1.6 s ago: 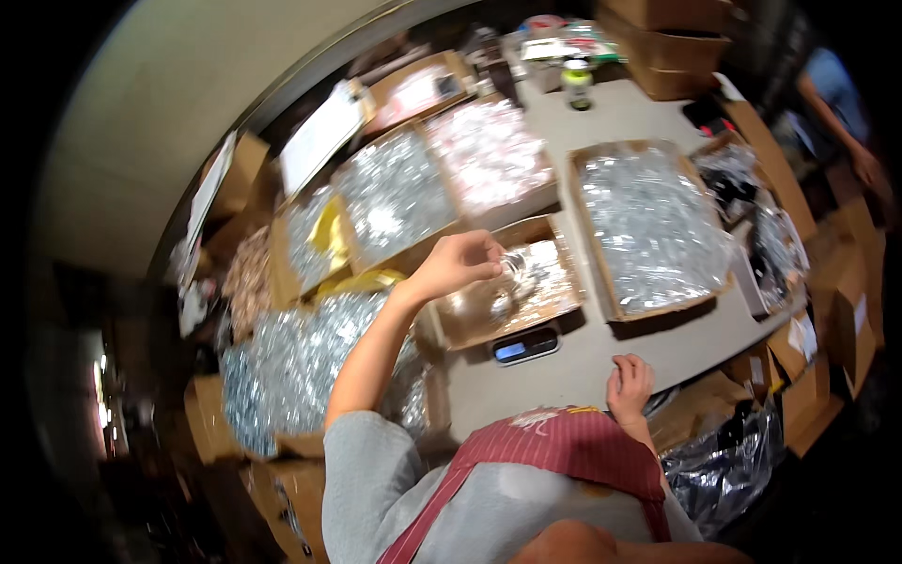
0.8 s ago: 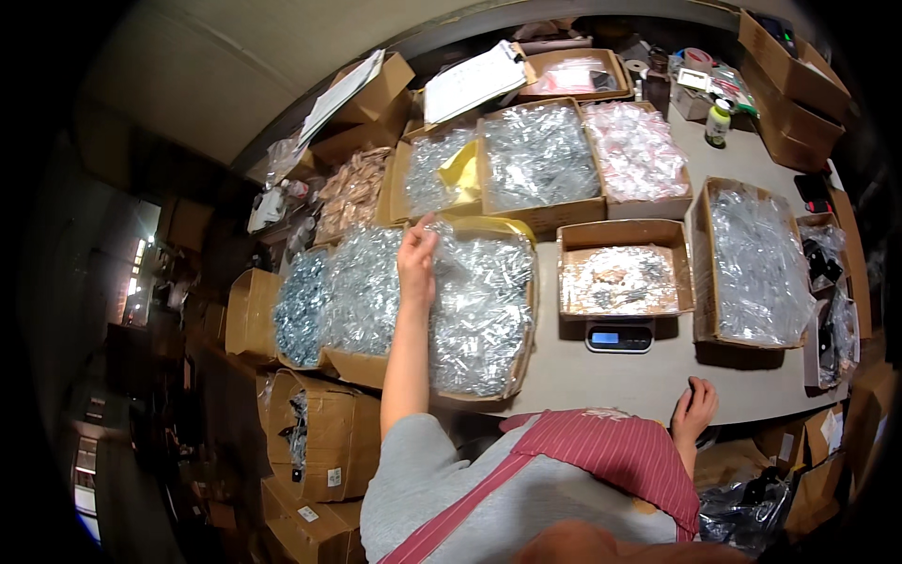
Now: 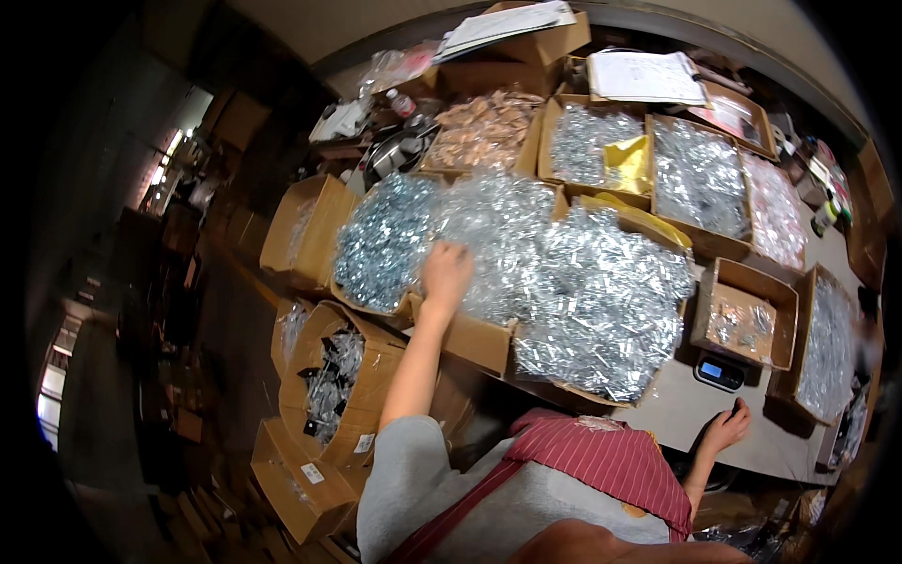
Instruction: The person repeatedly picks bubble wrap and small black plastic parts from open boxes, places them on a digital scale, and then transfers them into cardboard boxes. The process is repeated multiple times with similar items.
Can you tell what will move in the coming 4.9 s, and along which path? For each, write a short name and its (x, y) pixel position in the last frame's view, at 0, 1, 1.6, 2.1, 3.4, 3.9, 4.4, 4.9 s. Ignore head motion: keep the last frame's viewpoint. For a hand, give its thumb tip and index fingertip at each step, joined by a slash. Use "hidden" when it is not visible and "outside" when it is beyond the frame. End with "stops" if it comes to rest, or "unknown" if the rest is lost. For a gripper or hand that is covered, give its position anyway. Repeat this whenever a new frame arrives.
bunch of small bags of silver fasteners: (448, 268) (402, 302) (432, 252) (713, 302) (738, 310) stops
small clear bag of metal parts: hidden hidden hidden hidden (310, 222) (318, 194) (646, 259) hidden
left hand: (472, 254)/(461, 250) (404, 294)/(400, 271) (425, 225)/(432, 239) (730, 268)/(731, 286) (311, 238)/(310, 242) (304, 189)/(315, 186) (639, 223)/(653, 231) (538, 275)/(549, 264)
right hand: (731, 412)/(741, 400) (738, 404)/(747, 397) (736, 400)/(740, 394) (730, 401)/(732, 397) (699, 413)/(711, 405) (700, 417)/(710, 408) (687, 409)/(692, 403) (679, 406)/(683, 397)

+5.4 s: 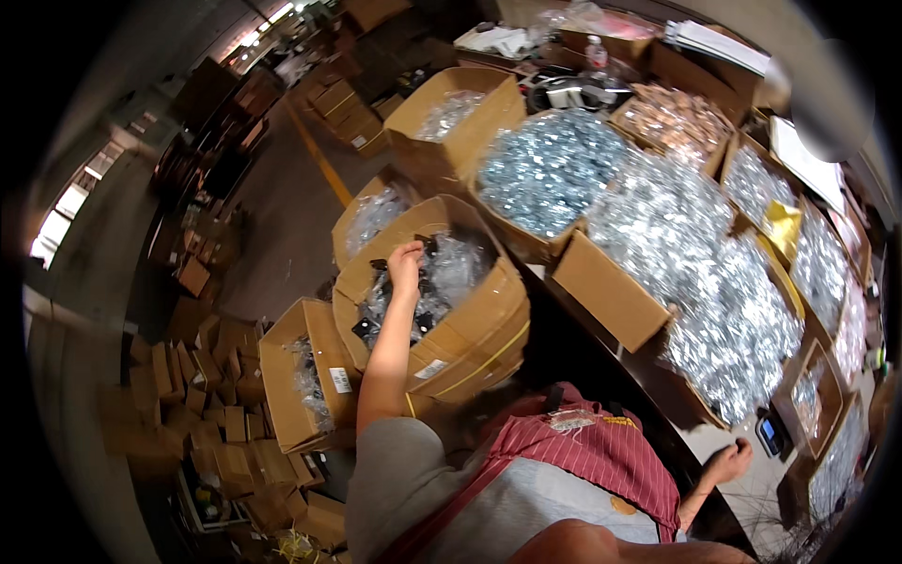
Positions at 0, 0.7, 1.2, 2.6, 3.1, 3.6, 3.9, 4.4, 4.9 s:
clear bag with grey tube: hidden (378, 214) (377, 195) (814, 401) stops
bunch of bagged black metal brackets: hidden hidden hidden hidden hidden hidden hidden (372, 261) (404, 280)
left hand: (416, 252)/(420, 245) (387, 226)/(380, 225) (360, 207)/(362, 204) (549, 273)/(559, 270) (399, 272)/(398, 267) (412, 307)/(396, 283) (410, 285)/(409, 288) (375, 274)/(374, 267) (402, 280)/(392, 267)
right hand: (737, 448)/(742, 441) (706, 441)/(724, 437) (653, 397)/(666, 394) (723, 389)/(719, 371) (617, 372)/(614, 367) (590, 371)/(590, 363) (573, 370)/(574, 363) (596, 383)/(605, 371) (582, 388)/(591, 372)

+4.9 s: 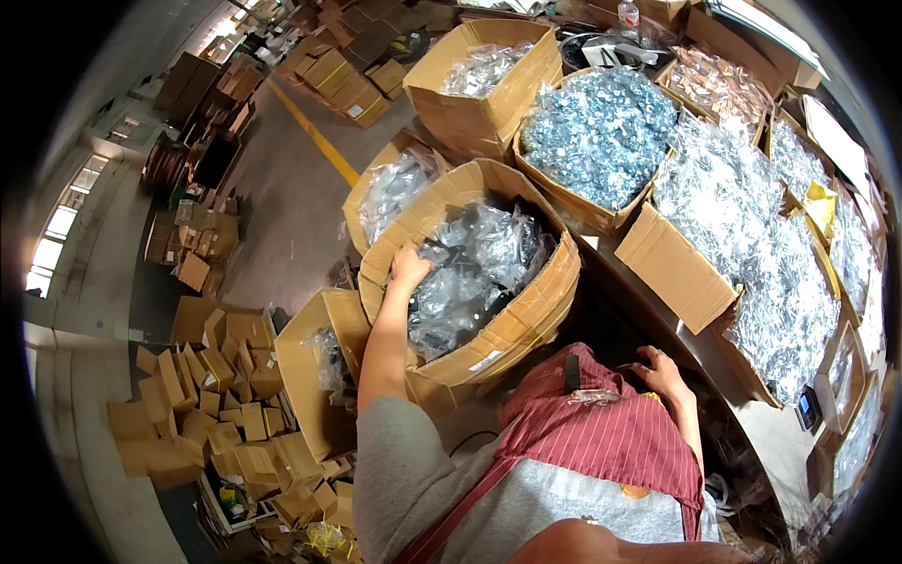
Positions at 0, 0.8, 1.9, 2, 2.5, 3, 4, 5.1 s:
shallow cardboard weighing tray: (841, 376) (841, 376) (841, 376) (841, 376) (841, 376) (841, 376) (841, 376) (846, 397)
clear bag with grey tube: (841, 375) (841, 375) (841, 375) (841, 375) (841, 375) (841, 375) (841, 375) (840, 393)
bunch of bagged black metal brackets: (430, 258) (431, 249) (396, 330) (398, 331) (462, 322) (745, 506) (848, 391) (810, 336)
left hand: (428, 259)/(415, 245) (430, 261)/(421, 254) (376, 333)/(384, 297) (372, 332)/(382, 296) (431, 307)/(480, 283) (711, 501)/(744, 478) (828, 362)/(834, 348) (821, 310)/(820, 289)
right hand: (636, 368)/(642, 349) (629, 366)/(638, 342) (474, 273)/(471, 264) (470, 256)/(465, 247) (540, 235)/(535, 216) (766, 466)/(774, 443) (779, 476)/(782, 469) (831, 438)/(825, 430)

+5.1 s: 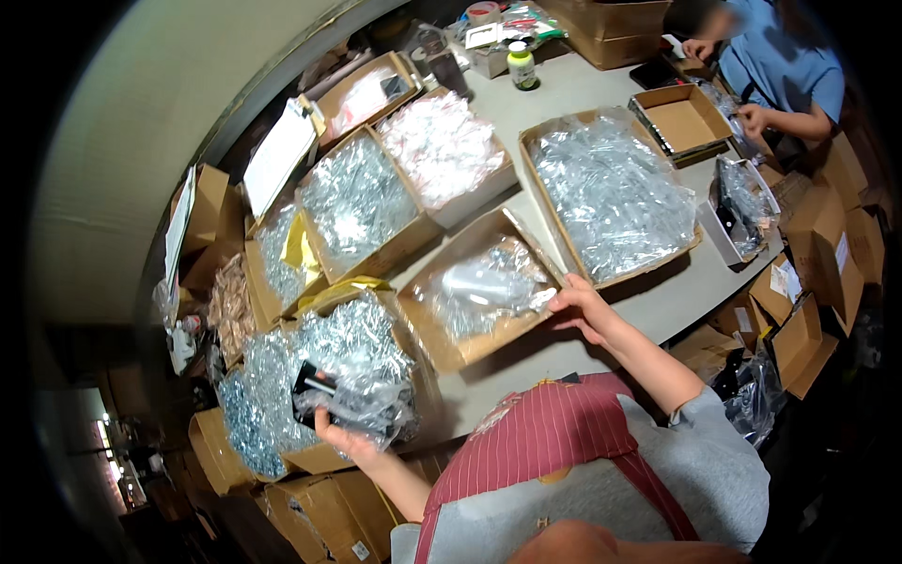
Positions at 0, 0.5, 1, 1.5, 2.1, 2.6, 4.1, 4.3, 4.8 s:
shallow cardboard weighing tray: (482, 289) (681, 119) (720, 77) (779, 86) (831, 233) (603, 235) (482, 269) stops
bunch of small bags of silver fasteners: (472, 303) (659, 132) hidden hidden hidden hidden hidden hidden hidden
clear bag with grey tube: (488, 283) (678, 118) (706, 112) (713, 105) hidden hidden hidden hidden hidden
bunch of bagged black metal brackets: (352, 400) (364, 349) (404, 248) (623, 113) (692, 122) stops
small bags of wooden dowels and screws: hidden hidden hidden hidden hidden hidden (220, 313) (214, 317) (279, 281)
left hand: (318, 403)/(316, 375) (333, 352)/(335, 323) (383, 231)/(390, 207) (626, 97)/(623, 99) (705, 140)/(687, 102) (411, 153)/(409, 153) (237, 307)/(212, 314) (215, 317)/(215, 319) (286, 274)/(280, 273)
right hand: (553, 299)/(552, 289) (759, 184)/(728, 160) (725, 119)/(753, 92) (794, 142)/(816, 141) (845, 310)/(856, 308) (704, 263)/(682, 244) (610, 309)/(611, 301) (603, 313)/(609, 302) (598, 317)/(604, 306)

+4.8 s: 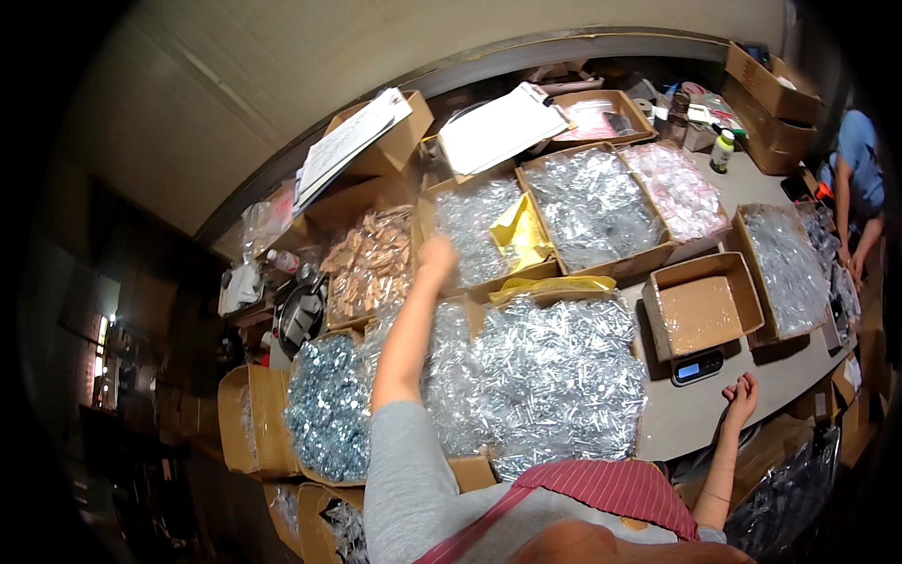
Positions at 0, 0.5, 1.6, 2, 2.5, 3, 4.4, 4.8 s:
small bags of wooden dowels and screws: (438, 257) (513, 223) (662, 286) (685, 320) stops
small pink and white packet: hidden hidden hidden (635, 197) (707, 185) (738, 223) hidden hidden
left hand: (457, 252)/(445, 249) (532, 204)/(527, 209) (680, 258)/(674, 264) (642, 209)/(631, 204) (713, 189)/(710, 192) (750, 215)/(741, 216) (613, 341)/(592, 301) (615, 316)/(622, 293)
right hand: (742, 381)/(746, 373) (740, 381)/(743, 374) (728, 383)/(725, 377) (759, 376)/(757, 372) (758, 379)/(757, 375) (759, 378)/(758, 373) (760, 376)/(759, 366) (766, 374)/(770, 360)

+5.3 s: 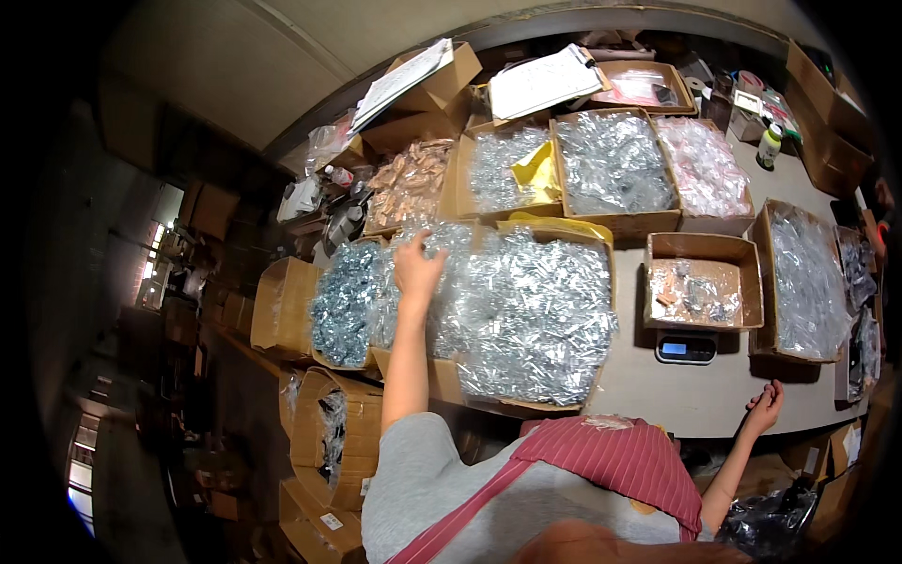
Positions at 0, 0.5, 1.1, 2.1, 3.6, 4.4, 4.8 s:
bunch of small bags of screws and nuts: (419, 243) (396, 296) (352, 307) (358, 299) (712, 291) stops
left hand: (443, 252)/(429, 237) (396, 282)/(401, 277) (360, 297)/(351, 290) (373, 299)/(364, 298) (395, 240)/(399, 232) (348, 229)/(348, 222) (359, 208)/(361, 197)
right hand: (769, 390)/(775, 379) (750, 407)/(756, 399) (735, 403)/(747, 392) (720, 406)/(731, 393) (722, 403)/(731, 388) (647, 397)/(667, 393) (648, 388)/(669, 379)

